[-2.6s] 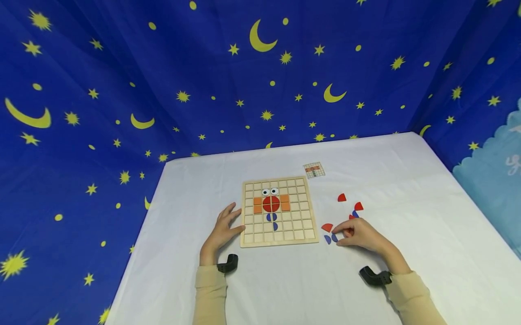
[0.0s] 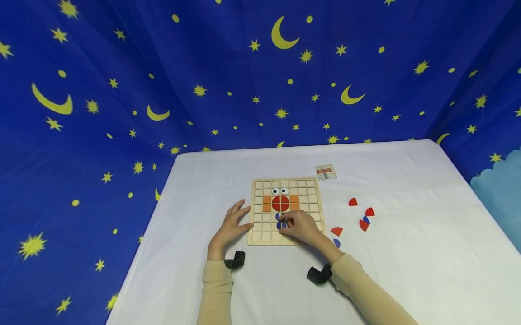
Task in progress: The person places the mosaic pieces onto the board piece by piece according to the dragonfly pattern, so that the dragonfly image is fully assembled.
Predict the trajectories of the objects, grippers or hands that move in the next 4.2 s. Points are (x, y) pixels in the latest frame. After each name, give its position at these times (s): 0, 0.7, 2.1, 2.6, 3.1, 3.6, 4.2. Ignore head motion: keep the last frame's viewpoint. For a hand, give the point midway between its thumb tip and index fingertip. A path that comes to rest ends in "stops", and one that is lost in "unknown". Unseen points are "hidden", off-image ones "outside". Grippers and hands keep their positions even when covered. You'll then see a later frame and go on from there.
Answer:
blue semicircle mosaic piece: (337, 243) (337, 243) (337, 243) (336, 241) (318, 233) (291, 237) (286, 236)
right hand: (276, 226) (279, 230) (335, 245) (332, 244) (313, 235) (286, 240) (282, 237)

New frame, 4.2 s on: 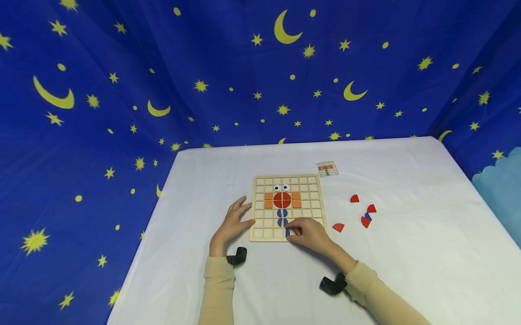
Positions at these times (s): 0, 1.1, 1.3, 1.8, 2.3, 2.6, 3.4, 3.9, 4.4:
blue semicircle mosaic piece: (368, 217) (368, 217) (368, 217) (369, 217) (368, 217) (369, 217) (370, 219) (363, 215) (327, 218)
right hand: (284, 234) (347, 213) (365, 212) (367, 218) (365, 219) (365, 220) (369, 221) (362, 218) (325, 219)

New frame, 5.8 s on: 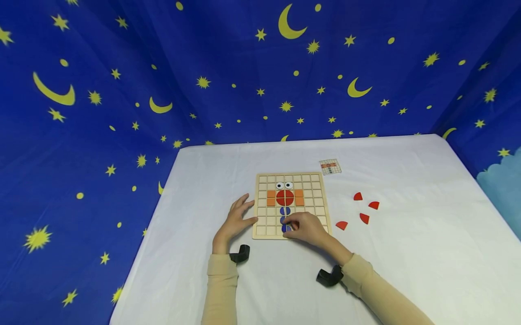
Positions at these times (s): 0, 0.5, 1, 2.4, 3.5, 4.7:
red quarter-circle mosaic piece: (342, 225) (342, 225) (342, 225) (342, 224) (328, 206) (308, 193)
right hand: (281, 230) (281, 231) (282, 231) (342, 225) (327, 210) (306, 196)

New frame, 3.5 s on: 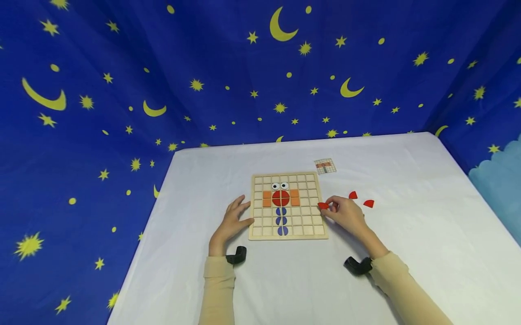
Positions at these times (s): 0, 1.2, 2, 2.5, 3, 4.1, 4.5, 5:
red quarter-circle mosaic piece: (323, 206) (304, 193) stops
left hand: (250, 212) (250, 211) (251, 208) (274, 224) (273, 223) (251, 206) stops
right hand: (322, 210) (301, 196) (305, 196) (342, 208) (369, 215) (361, 219) (359, 219) (354, 222)

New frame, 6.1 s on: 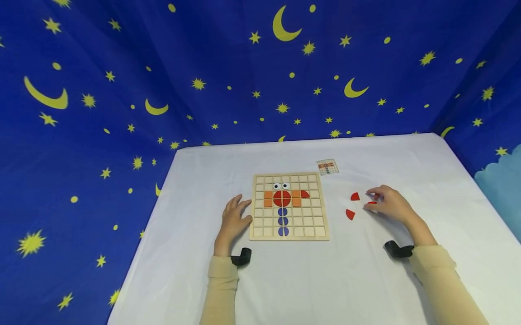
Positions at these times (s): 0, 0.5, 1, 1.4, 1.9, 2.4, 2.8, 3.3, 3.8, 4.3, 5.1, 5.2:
red quarter-circle mosaic piece: (355, 197) (355, 197) (355, 196) (354, 198) (354, 198) (351, 196) (335, 193) (317, 196) (306, 200) stops
right hand: (364, 200) (370, 205) (355, 198) (357, 203) (351, 200) (346, 197) (330, 195) (312, 198) (301, 201) (299, 203) (337, 198) (345, 200)

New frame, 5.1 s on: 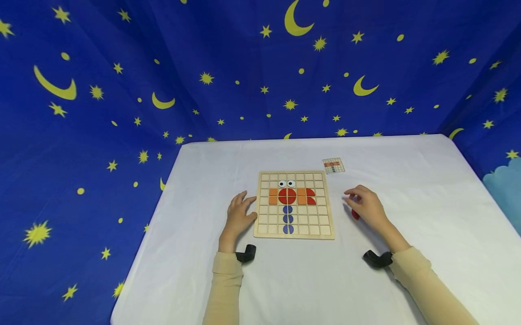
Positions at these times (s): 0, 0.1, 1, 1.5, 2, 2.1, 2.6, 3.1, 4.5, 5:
red quarter-circle mosaic piece: hidden hidden (373, 206) (350, 196) (308, 191) (301, 190) (274, 192) (265, 192) stops
right hand: (344, 197) (351, 199) (373, 205) (351, 196) (309, 190) (301, 190) (274, 191) (263, 191) (297, 195) (337, 202)

